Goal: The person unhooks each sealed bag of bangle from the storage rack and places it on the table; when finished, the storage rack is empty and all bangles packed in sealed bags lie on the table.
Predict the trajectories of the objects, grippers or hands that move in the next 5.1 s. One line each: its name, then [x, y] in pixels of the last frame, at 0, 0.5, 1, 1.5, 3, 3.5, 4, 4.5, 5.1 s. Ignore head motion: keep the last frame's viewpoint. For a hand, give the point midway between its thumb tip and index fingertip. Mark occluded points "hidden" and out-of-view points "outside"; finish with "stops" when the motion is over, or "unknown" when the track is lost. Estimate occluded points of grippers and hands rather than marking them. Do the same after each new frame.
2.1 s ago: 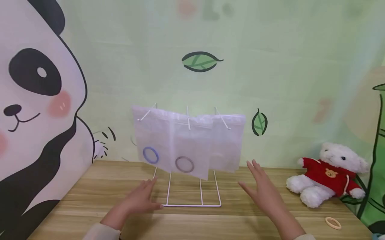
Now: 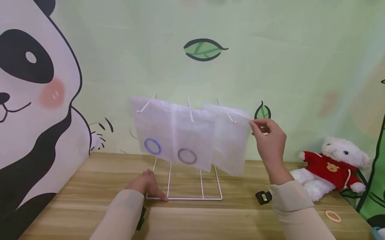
sealed bag with white bangle: [229, 142] [233, 151] [235, 155] [243, 163] [272, 176] [271, 181] [270, 182] [267, 183] [267, 183]
right hand: [245, 121] [252, 125] [261, 126] [268, 133] [287, 148] [276, 153] [275, 155] [262, 149] [246, 124]

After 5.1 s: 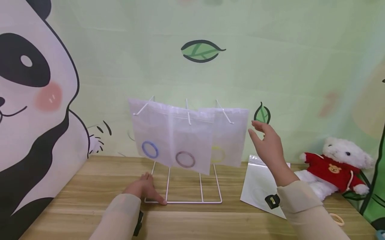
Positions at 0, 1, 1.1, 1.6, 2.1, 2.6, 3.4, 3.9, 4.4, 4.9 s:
sealed bag with yellow bangle: [228, 137] [227, 141] [227, 142] [229, 144] [231, 151] [230, 155] [237, 167] [249, 191] [276, 222] [283, 214]
right hand: [245, 125] [238, 117] [239, 117] [243, 123] [250, 126] [255, 125] [262, 133] [278, 156] [316, 178] [326, 183]

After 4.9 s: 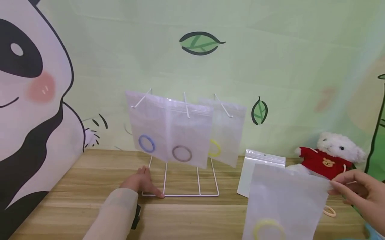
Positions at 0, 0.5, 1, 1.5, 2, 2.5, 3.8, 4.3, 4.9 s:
sealed bag with yellow bangle: hidden [281, 205] [282, 207] [275, 211] stops
sealed bag with yellow bangle: [226, 133] [226, 133] [226, 133] [226, 133] [226, 133] [226, 133] [223, 137] [226, 145] [232, 153]
right hand: [321, 176] [305, 181] [301, 181] [297, 178] [265, 153] [242, 111] [232, 120] [239, 126] [250, 125]

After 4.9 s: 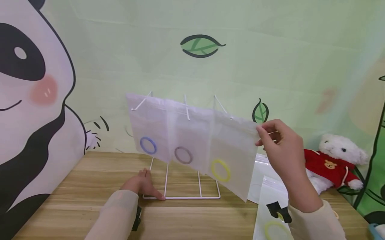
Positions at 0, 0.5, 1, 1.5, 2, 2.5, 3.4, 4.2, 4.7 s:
sealed bag with yellow bangle: [233, 155] [233, 161] [233, 184] [227, 207] [232, 208] [234, 214] [225, 215] stops
right hand: [251, 127] [253, 135] [252, 154] [252, 172] [252, 175] [255, 186] [212, 176] [207, 183] [206, 184]

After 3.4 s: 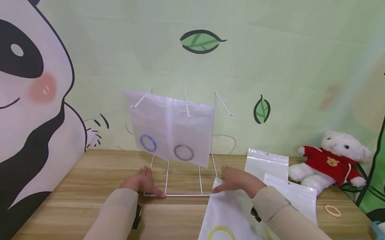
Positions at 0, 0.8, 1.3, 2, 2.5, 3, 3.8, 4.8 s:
sealed bag with brown bangle: [190, 133] [190, 133] [190, 133] [190, 133] [187, 132] [186, 134] [181, 150] [185, 182]
left hand: [158, 175] [158, 176] [165, 161] [165, 110] [166, 106] [166, 111] [166, 112] [153, 140]
right hand: [213, 174] [208, 180] [207, 181] [208, 183] [208, 182] [208, 182] [207, 181] [207, 178]

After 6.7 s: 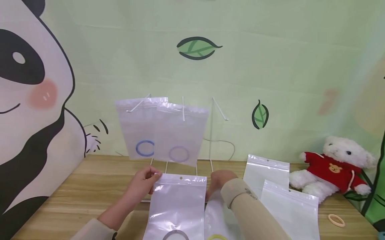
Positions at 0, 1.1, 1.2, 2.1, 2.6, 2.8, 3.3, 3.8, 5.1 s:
sealed bag with purple bangle: [180, 135] [180, 135] [180, 135] [186, 137] [183, 137] [183, 139] [182, 148] [175, 154] [159, 171]
left hand: [161, 170] [163, 157] [162, 150] [163, 108] [168, 116] [167, 119] [167, 121] [164, 120] [144, 130]

